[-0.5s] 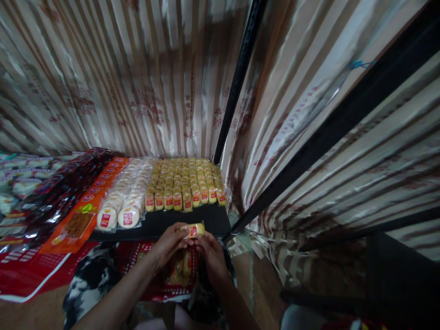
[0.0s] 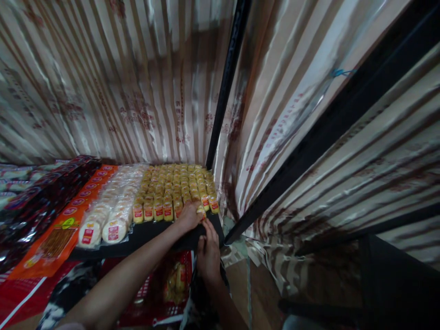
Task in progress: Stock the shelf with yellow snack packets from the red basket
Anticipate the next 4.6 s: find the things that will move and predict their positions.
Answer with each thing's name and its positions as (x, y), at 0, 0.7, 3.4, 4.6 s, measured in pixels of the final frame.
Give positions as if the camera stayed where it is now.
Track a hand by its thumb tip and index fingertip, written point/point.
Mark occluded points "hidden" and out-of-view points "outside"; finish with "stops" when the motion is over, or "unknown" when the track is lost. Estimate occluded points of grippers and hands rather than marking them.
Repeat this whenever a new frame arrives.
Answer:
left hand: (200, 214)/(203, 208) (203, 209)/(206, 205) (158, 281)/(158, 270) (188, 228)/(187, 224)
right hand: (204, 237)/(203, 223) (206, 228)/(205, 213) (170, 268)/(169, 257) (194, 232)/(194, 219)

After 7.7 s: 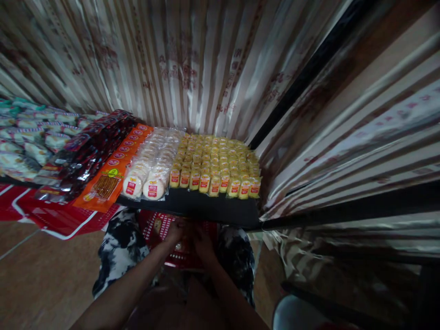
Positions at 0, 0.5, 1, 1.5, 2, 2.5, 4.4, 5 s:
yellow snack packet: hidden (192, 234) (213, 208) (226, 192) stops
left hand: (189, 228)/(189, 225) (186, 231)/(188, 226) (209, 209)/(211, 199) (222, 194)/(227, 183) (222, 191)/(226, 182) (222, 201)/(228, 193) (188, 226)/(188, 225) (189, 231)/(189, 227)
right hand: (193, 233)/(191, 226) (196, 241)/(196, 227) (213, 217)/(218, 206) (235, 204)/(233, 191) stops

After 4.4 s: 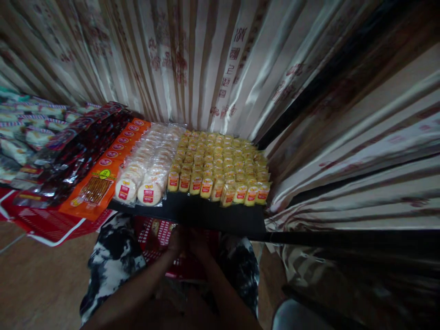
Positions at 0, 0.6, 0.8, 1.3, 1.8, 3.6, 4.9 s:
yellow snack packet: hidden (187, 237) (201, 230) (206, 211) (227, 209) (263, 201) (262, 202)
left hand: (187, 230)/(187, 229) (188, 242)/(188, 237) (197, 236)/(200, 223) (205, 212)/(206, 198) (227, 213)/(231, 201) (265, 215)/(271, 213) unknown

